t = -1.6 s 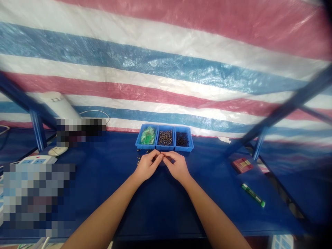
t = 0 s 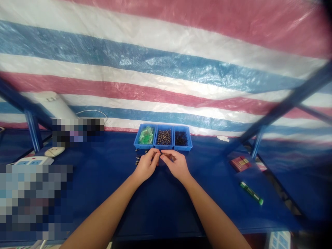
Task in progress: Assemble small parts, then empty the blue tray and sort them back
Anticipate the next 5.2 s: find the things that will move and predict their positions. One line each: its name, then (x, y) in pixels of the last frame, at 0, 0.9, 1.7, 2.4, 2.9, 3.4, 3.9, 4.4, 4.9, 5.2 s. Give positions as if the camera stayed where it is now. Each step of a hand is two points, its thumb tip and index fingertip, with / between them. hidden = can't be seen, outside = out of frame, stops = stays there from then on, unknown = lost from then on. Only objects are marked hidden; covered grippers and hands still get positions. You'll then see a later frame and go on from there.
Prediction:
left hand: (159, 155)/(160, 155) (160, 155)/(161, 154) (141, 148)/(143, 144) (162, 156)/(164, 154) (161, 155)/(162, 159) (161, 157)/(162, 160) (161, 155)/(162, 154) (161, 156)/(162, 153) (161, 155)/(163, 157) (162, 157)/(163, 158)
right hand: (163, 157)/(162, 151) (163, 156)/(162, 151) (155, 169)/(150, 161) (167, 154)/(165, 152) (164, 156)/(162, 153) (164, 156)/(162, 153) (164, 155)/(162, 151) (164, 156)/(163, 151) (164, 157)/(163, 156) (165, 158)/(163, 156)

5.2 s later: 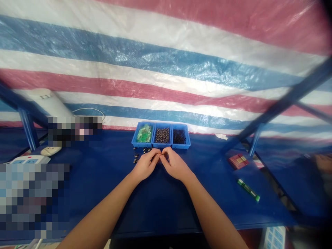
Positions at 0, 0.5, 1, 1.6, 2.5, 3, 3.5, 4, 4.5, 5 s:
left hand: (159, 155)/(161, 156) (158, 153)/(159, 155) (157, 152)/(155, 161) (150, 152)/(149, 152) (161, 156)/(159, 155) (160, 156)/(161, 154) (157, 153)/(159, 155) stops

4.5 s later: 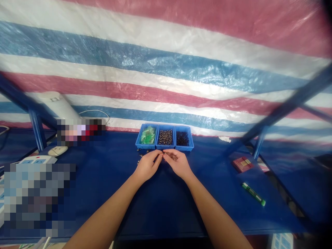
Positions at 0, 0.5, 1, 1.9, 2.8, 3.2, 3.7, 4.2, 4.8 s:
left hand: (162, 156)/(164, 156) (162, 155)/(163, 157) (162, 156)/(163, 158) (155, 152)/(155, 153) (159, 157)/(160, 155) (157, 155)/(157, 154) (158, 157)/(159, 157) (162, 155)/(163, 155) (164, 157)/(166, 155)
right hand: (165, 156)/(163, 152) (165, 157)/(164, 152) (165, 156)/(164, 152) (166, 155)/(164, 150) (166, 159)/(161, 156) (172, 156)/(169, 154) (170, 159)/(166, 157) (165, 155)/(162, 153) (166, 155)/(167, 156)

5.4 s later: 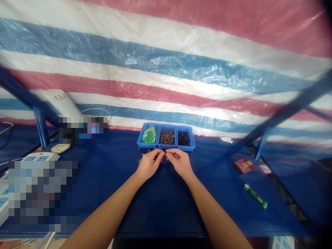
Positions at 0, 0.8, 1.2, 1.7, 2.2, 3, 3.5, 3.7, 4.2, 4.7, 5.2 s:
left hand: (163, 154)/(164, 155) (163, 154)/(164, 154) (162, 153)/(162, 155) (163, 154)/(164, 156) (163, 155)/(164, 154) (163, 154)/(161, 160) (164, 155)/(164, 155) (163, 155)/(164, 153) (164, 154)/(164, 156) stops
right hand: (167, 154)/(166, 152) (168, 153)/(167, 151) (168, 154)/(166, 150) (168, 154)/(166, 151) (168, 154)/(166, 151) (166, 156)/(165, 153) (168, 155)/(166, 152) (167, 155)/(166, 152) (171, 151)/(170, 150) (175, 150)/(172, 148) (168, 160)/(166, 161)

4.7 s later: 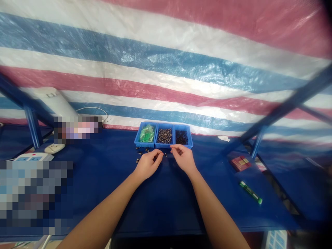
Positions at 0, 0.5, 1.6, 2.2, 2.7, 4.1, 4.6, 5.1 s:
right hand: (173, 149)/(170, 147) (166, 160)/(164, 160) (164, 154)/(162, 150) stops

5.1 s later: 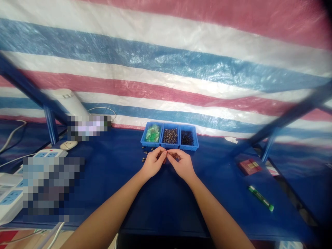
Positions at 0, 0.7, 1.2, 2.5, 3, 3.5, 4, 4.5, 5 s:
left hand: (167, 152)/(167, 157) (166, 152)/(165, 161) (164, 150)/(163, 158) (167, 154)/(169, 153) stops
right hand: (169, 155)/(167, 153) (168, 156)/(167, 152) (173, 151)/(172, 146) (171, 151)/(167, 151) (172, 152)/(169, 151) stops

